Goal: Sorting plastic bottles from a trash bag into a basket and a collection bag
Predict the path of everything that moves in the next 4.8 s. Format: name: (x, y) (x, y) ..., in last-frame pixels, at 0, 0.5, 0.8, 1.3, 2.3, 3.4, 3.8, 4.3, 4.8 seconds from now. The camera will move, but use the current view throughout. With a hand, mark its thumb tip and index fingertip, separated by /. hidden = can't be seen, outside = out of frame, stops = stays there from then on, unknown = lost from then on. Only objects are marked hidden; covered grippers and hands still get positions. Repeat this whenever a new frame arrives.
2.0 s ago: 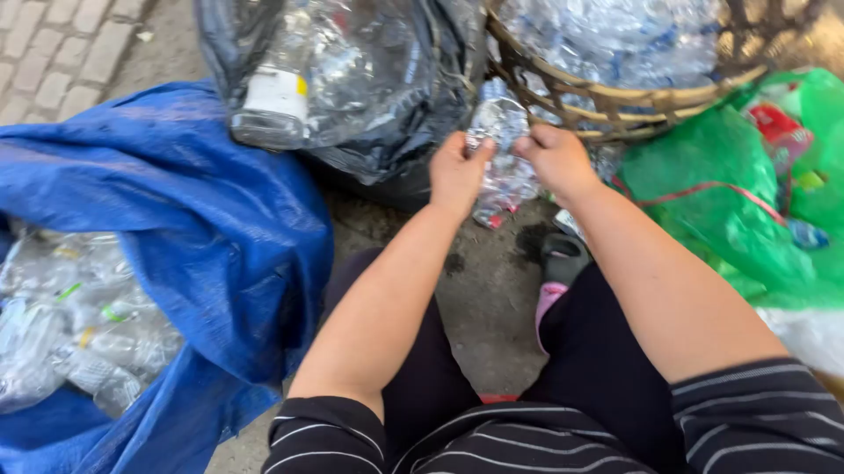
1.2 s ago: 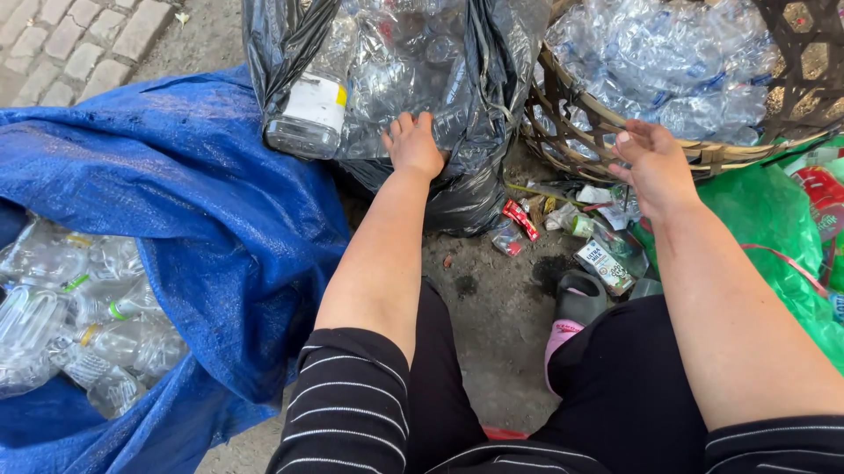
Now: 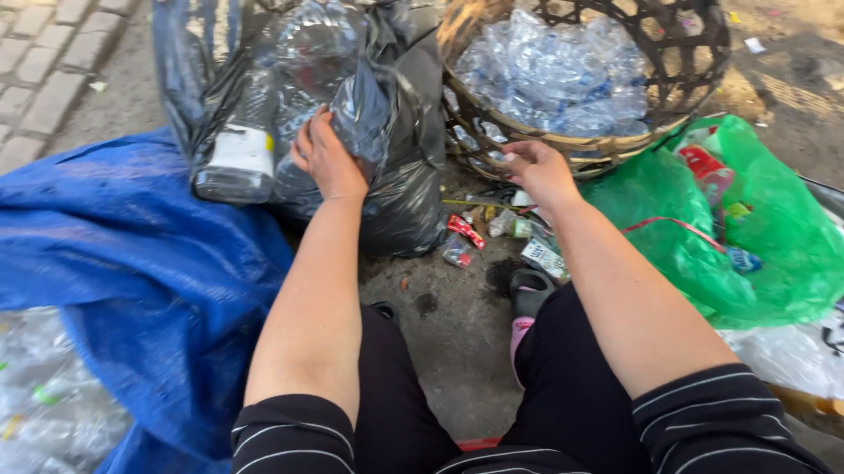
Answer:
tall clear plastic bottle: hidden (376, 105) (355, 98) (348, 87) (456, 102) (436, 106) (464, 104) (501, 170) (464, 186)
black trash bag: (310, 121) (310, 121) (288, 107) (320, 106) (323, 181) stops
left hand: (353, 160)/(333, 114) (359, 138)/(354, 107) (369, 137)/(366, 110) (366, 127)/(309, 86) (476, 176)/(431, 144) (462, 165)/(434, 161) (481, 178)/(447, 160) (486, 196)/(464, 187) (460, 175)/(447, 187)
right hand: (506, 157)/(505, 149) (439, 156)/(448, 140) (395, 138)/(417, 130) (486, 125)/(495, 123) (480, 197)/(491, 167) (473, 178)/(479, 164) (487, 163)/(496, 161) (493, 189)/(500, 155) (509, 187)/(497, 146)

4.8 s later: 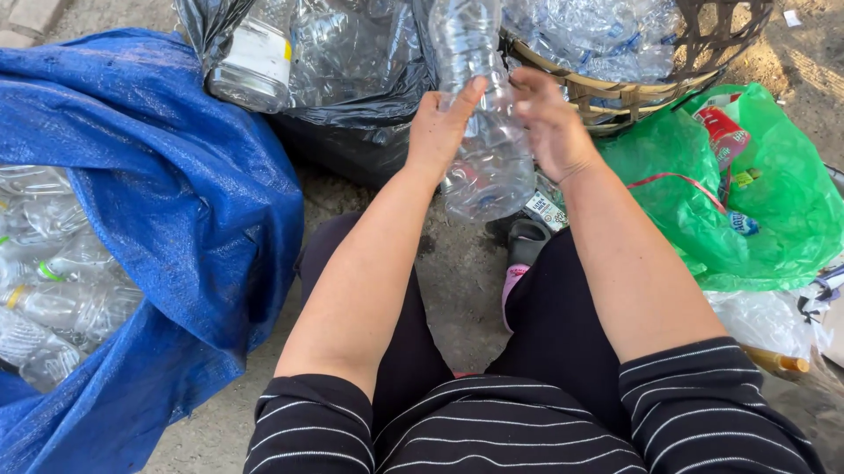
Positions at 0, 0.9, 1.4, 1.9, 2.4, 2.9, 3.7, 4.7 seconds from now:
tall clear plastic bottle: (477, 108) (511, 127) (509, 132) (512, 179) (521, 193) (501, 166) (483, 168) outside
left hand: (478, 88)/(460, 110) (517, 136)/(499, 123) (514, 134)/(499, 130) (504, 148)/(513, 134) (550, 192)/(512, 151) (510, 151)/(494, 142) (521, 117)/(480, 121) (331, 42)/outside
right hand: (524, 111)/(515, 72) (524, 93)/(522, 88) (527, 88)/(523, 81) (565, 80)/(551, 80) (543, 89)/(540, 89) (551, 92)/(539, 84) (508, 143)/(508, 115) (716, 33)/(658, 71)

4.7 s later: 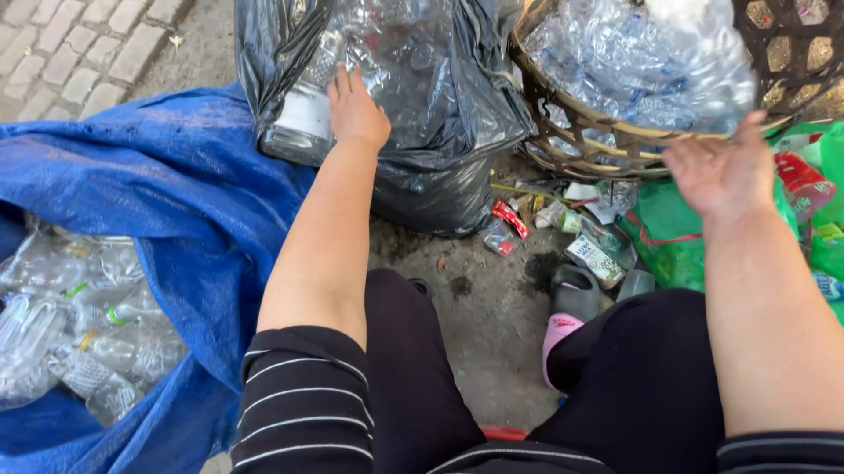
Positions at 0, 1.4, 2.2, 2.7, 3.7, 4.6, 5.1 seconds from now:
clear plastic bottle with bluish neck: hidden (491, 123) (494, 158) (534, 195) (503, 245) (538, 228) (547, 245)
left hand: (374, 111)/(355, 70) (486, 207)/(453, 178) (476, 187)/(466, 177) (513, 243)/(498, 211) (514, 218)/(494, 199) (520, 227)/(512, 219) (545, 228)/(531, 225)
right hand: (765, 110)/(702, 140) (497, 228)/(505, 179) (503, 247)/(513, 210) (564, 190)/(556, 164) (518, 226)/(514, 190) (551, 202)/(550, 183) (583, 206)/(573, 190)

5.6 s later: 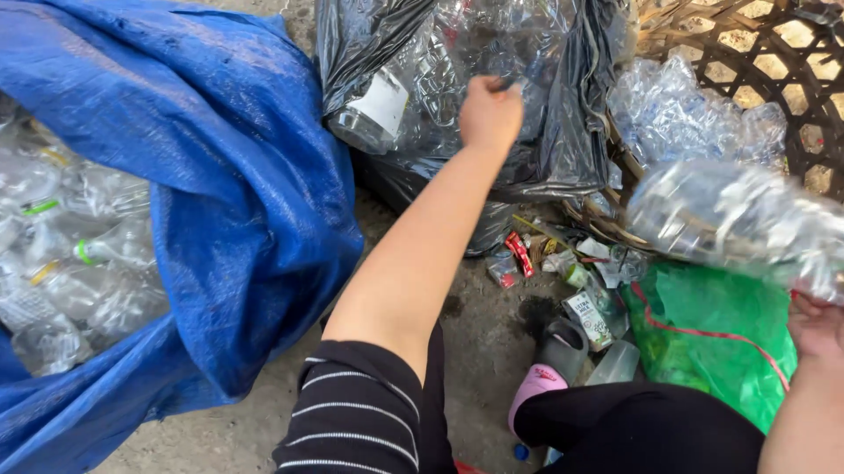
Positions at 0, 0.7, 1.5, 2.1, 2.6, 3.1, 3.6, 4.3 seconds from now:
ribbed clear plastic bottle: hidden hidden (641, 201) (644, 184) (649, 201) (634, 220) (620, 252) (594, 293)
left hand: (514, 90)/(495, 83) (489, 155)/(486, 139) (579, 198)/(623, 172) (643, 271)/(610, 222) (609, 270)/(616, 227) (612, 253)/(609, 229) (610, 246)/(604, 230) (625, 260)/(608, 245)
right hand: (825, 286)/(829, 277) (711, 230)/(704, 218) (686, 276)/(655, 257) (641, 258)/(643, 232) (638, 274)/(637, 232) (623, 273)/(639, 235) (640, 269)/(653, 227) (638, 267)/(635, 245)

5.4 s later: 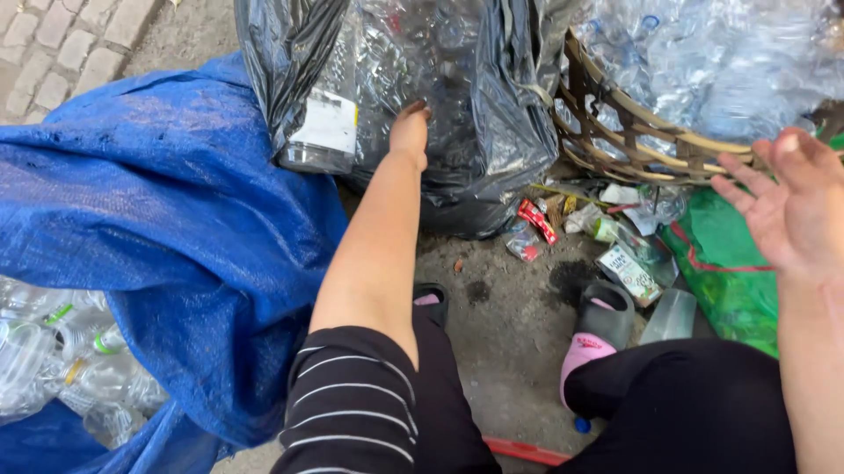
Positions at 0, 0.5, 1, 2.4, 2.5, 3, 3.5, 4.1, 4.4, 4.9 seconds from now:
large clear plastic bottle: (402, 59) (398, 65) (409, 14) (595, 155) (591, 162) (559, 179) (565, 218) (549, 228) (554, 241) (570, 255)
left hand: (426, 113)/(424, 102) (434, 114)/(431, 110) (438, 89)/(404, 64) (574, 236)/(548, 198) (559, 225)/(541, 201) (553, 218)/(521, 183) (561, 224)/(538, 182) (552, 230)/(523, 154) (567, 265)/(538, 174) (571, 245)/(555, 216)
right hand: (783, 147)/(788, 137) (707, 166)/(703, 144) (682, 180)/(681, 159) (579, 223)/(610, 184) (569, 221)/(599, 184) (568, 227)/(563, 200) (583, 232)/(581, 188) (579, 263)/(567, 195) (574, 254)/(570, 197) (568, 237)/(582, 218)

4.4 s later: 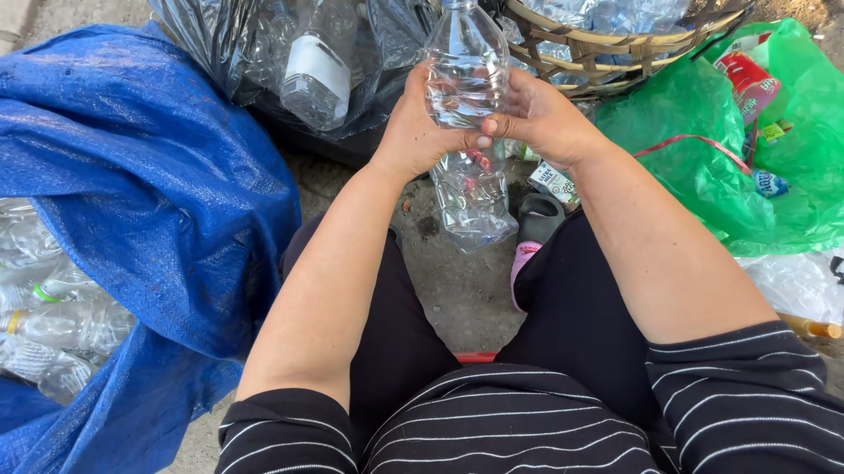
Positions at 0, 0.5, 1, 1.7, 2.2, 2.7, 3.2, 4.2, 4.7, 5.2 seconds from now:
large clear plastic bottle: (468, 125) (484, 136) (478, 157) (489, 181) (501, 153) (513, 160) (520, 120) hidden hidden hidden
clear bottle with white and yellow label: (318, 61) (318, 61) (318, 61) (318, 61) (318, 61) (318, 61) (318, 61) (347, 1) (501, 60) (503, 63)
left hand: (485, 148)/(446, 66) (485, 128)/(468, 105) (467, 101)/(449, 65) (480, 102)/(466, 100) (489, 111)/(470, 114) (499, 112)/(484, 109) (381, 42)/(347, 44) (331, 65)/(324, 65) (486, 111)/(461, 94) (485, 108)/(477, 101)
right hand: (486, 132)/(477, 82) (481, 119)/(491, 100) (473, 137)/(471, 106) (477, 128)/(479, 96) (497, 102)/(500, 79) (511, 102)/(518, 89) (523, 123)/(516, 117) (521, 77)/(509, 61) (488, 104)/(507, 72) (507, 100)/(524, 69)

